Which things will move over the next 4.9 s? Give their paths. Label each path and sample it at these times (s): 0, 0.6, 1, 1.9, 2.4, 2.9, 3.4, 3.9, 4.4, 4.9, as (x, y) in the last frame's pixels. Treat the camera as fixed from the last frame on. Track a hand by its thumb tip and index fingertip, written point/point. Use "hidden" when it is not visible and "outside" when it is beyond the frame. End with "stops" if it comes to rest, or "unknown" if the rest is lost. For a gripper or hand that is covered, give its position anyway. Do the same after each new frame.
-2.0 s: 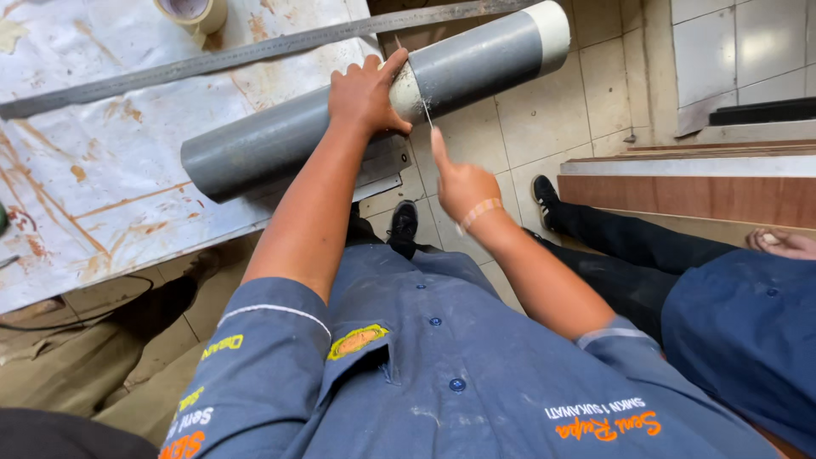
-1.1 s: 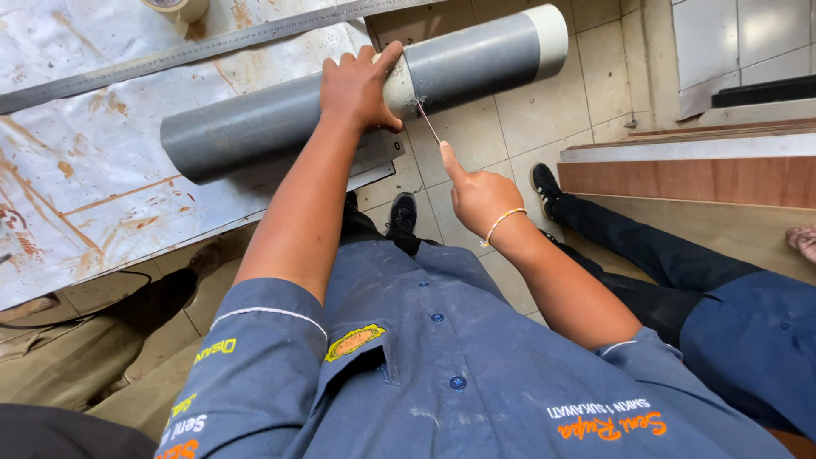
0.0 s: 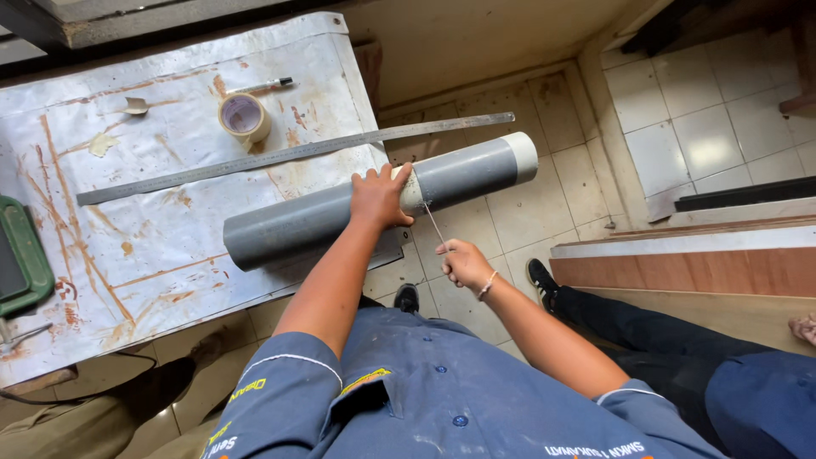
gray PVC pipe with tape bands: (383, 200) (381, 200) (391, 195) (393, 195) (392, 196) (396, 194) (395, 186) (381, 196) (382, 190) (383, 188)
orange hacksaw blade: (431, 219) (433, 221) (431, 215) (440, 217) (439, 217) (437, 220) (494, 205) (441, 144) (404, 150) (401, 149)
left hand: (409, 223)/(408, 166) (415, 223)/(415, 167) (416, 221)/(411, 163) (417, 223)/(411, 166) (416, 221)/(410, 164) (419, 221)/(411, 164) (419, 209)/(408, 157) (412, 206)/(406, 164) (405, 205)/(408, 170) (397, 216)/(406, 167)
right hand: (447, 261)/(438, 252) (438, 251)/(437, 263) (436, 248)/(434, 259) (456, 261)/(453, 273) (458, 269)/(456, 264) (452, 270)/(449, 272) (497, 260)/(491, 271) (445, 206)/(438, 188) (428, 216)/(420, 187) (429, 220)/(419, 188)

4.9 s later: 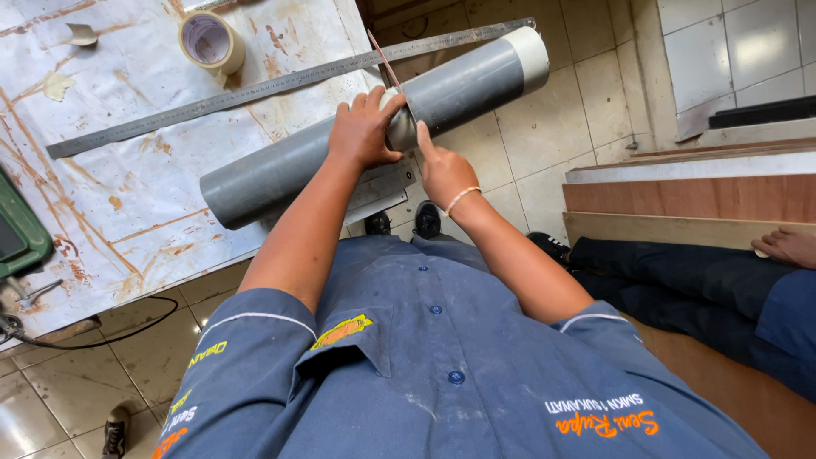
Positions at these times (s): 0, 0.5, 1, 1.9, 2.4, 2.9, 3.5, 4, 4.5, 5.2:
orange hacksaw blade: (394, 79) (397, 41) (472, 39) (399, 81) (397, 76) (393, 70) (388, 66) (395, 81) (397, 87) (391, 76)
left hand: (396, 159)/(402, 101) (385, 139)/(379, 87) (381, 147)/(383, 96) (403, 156)/(405, 102) (397, 158)/(403, 97) (399, 158)/(403, 97) (397, 154)/(398, 93) (400, 157)/(399, 93) (400, 157)/(405, 95) (396, 160)/(405, 96)
right hand: (432, 164)/(419, 126) (409, 107)/(410, 124) (445, 58)/(433, 66) (430, 158)/(422, 119) (430, 162)/(419, 119) (428, 154)/(416, 112) (427, 152)/(413, 111) (432, 164)/(420, 123) (430, 172)/(418, 132) (426, 157)/(414, 120)

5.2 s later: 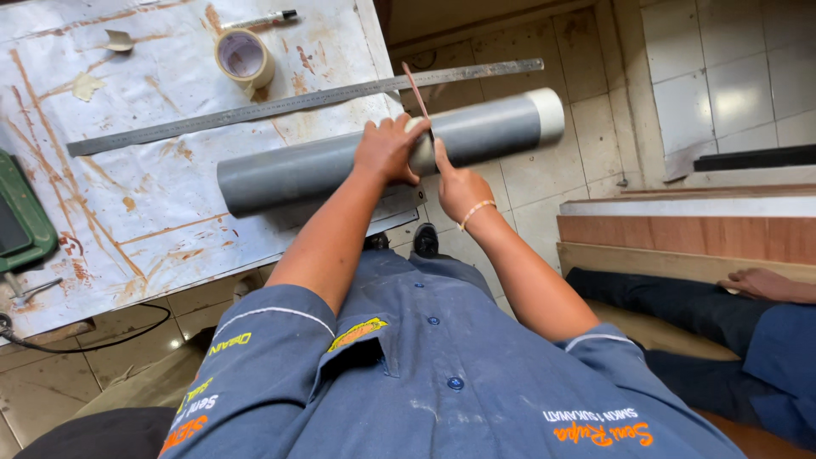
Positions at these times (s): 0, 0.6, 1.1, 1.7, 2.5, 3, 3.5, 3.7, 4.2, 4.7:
orange hacksaw blade: (420, 102) (416, 95) (414, 90) (421, 108) (421, 107) (424, 119) (419, 105) (421, 101) (420, 100) (421, 93)
left hand: (415, 181)/(429, 122) (415, 176)/(423, 116) (419, 174)/(424, 118) (411, 185)/(411, 117) (406, 188)/(412, 120) (421, 173)/(404, 110) (418, 178)/(409, 114) (418, 181)/(413, 112) (422, 176)/(423, 119) (425, 174)/(427, 120)
right hand: (446, 179)/(437, 144) (441, 172)/(432, 136) (444, 162)/(434, 130) (450, 185)/(437, 149) (446, 184)/(438, 149) (458, 197)/(443, 157) (448, 178)/(437, 140) (450, 174)/(439, 138) (446, 174)/(439, 136) (444, 165)/(438, 127)

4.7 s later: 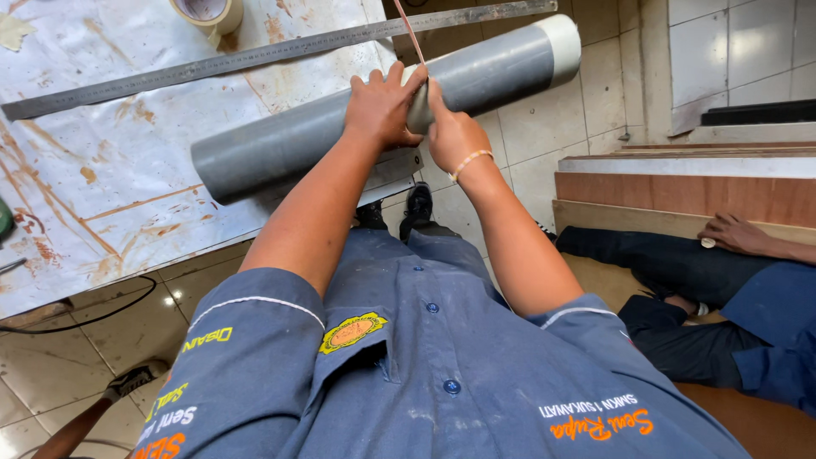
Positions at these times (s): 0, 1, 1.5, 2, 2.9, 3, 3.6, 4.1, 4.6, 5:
orange hacksaw blade: (413, 41) (417, 49) (416, 51) (415, 50) (422, 81) (425, 77) (416, 59) (420, 74) (430, 94) (426, 84)
left hand: (418, 138)/(419, 75) (408, 159)/(422, 89) (404, 149)/(422, 87) (403, 153)/(423, 89) (407, 155)/(417, 82) (408, 156)/(423, 82) (409, 159)/(423, 87) (408, 155)/(418, 79) (408, 154)/(419, 76) (395, 155)/(422, 82)
right hand: (440, 129)/(432, 82) (441, 141)/(436, 99) (443, 140)/(434, 95) (442, 137)/(434, 93) (451, 166)/(441, 118) (450, 165)/(441, 118) (445, 135)/(434, 94) (454, 161)/(441, 114) (467, 183)/(451, 139) (454, 170)/(442, 128)

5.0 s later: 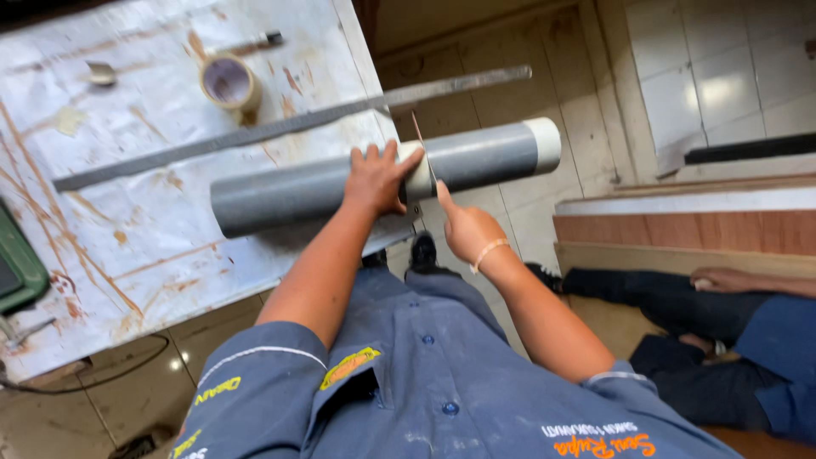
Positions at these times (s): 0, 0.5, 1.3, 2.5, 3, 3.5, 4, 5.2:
orange hacksaw blade: (425, 150) (419, 151) (414, 133) (416, 128) (411, 119) (415, 115) (422, 126) (458, 133)
left hand: (398, 210)/(421, 148) (406, 207)/(411, 143) (407, 206)/(418, 142) (411, 207)/(419, 143) (413, 198)/(414, 133) (407, 211)/(419, 148) (414, 208)/(417, 153) (411, 213)/(410, 151)
right hand: (452, 222)/(440, 186) (448, 216)/(436, 184) (447, 199)/(434, 165) (452, 206)/(437, 166) (440, 189)/(432, 150) (436, 180)/(427, 142) (440, 190)/(441, 157) (458, 174)/(450, 181)

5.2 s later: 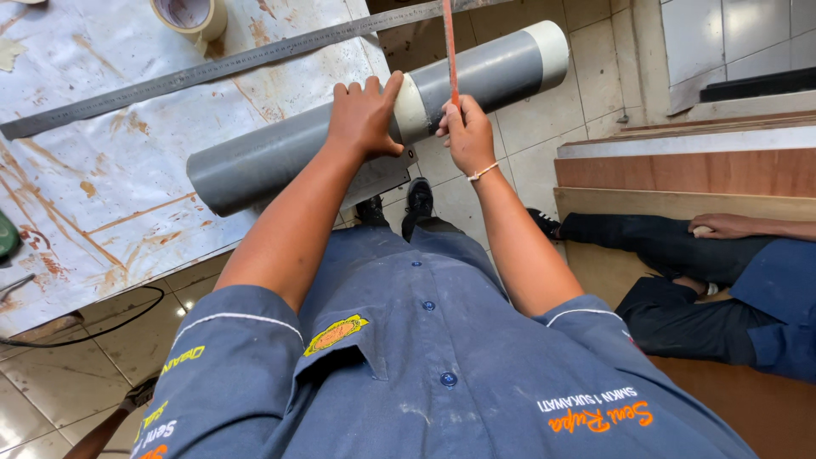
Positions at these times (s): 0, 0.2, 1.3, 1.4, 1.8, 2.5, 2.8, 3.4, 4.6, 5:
gray PVC pipe with tape bands: (380, 117) (370, 109) (369, 109) (369, 113) (363, 114) (357, 121) (356, 123) (358, 113) stops
orange hacksaw blade: (451, 54) (462, 60) (399, 56) (398, 58) (427, 62) (382, 52) stops
left hand: (401, 153)/(397, 80) (379, 147)/(387, 78) (385, 148)/(377, 84) (392, 147)/(380, 86) (371, 147)/(379, 80) (389, 149)/(385, 84) (388, 153)/(384, 82) (379, 143)/(381, 75) (395, 138)/(387, 73) (392, 147)/(390, 78)
right hand: (452, 105)/(443, 114) (457, 105)/(448, 106) (423, 137)/(418, 93) (422, 138)/(418, 98) (439, 135)/(440, 94) (417, 145)/(409, 104) (416, 155)/(408, 111) (420, 146)/(410, 101) stops

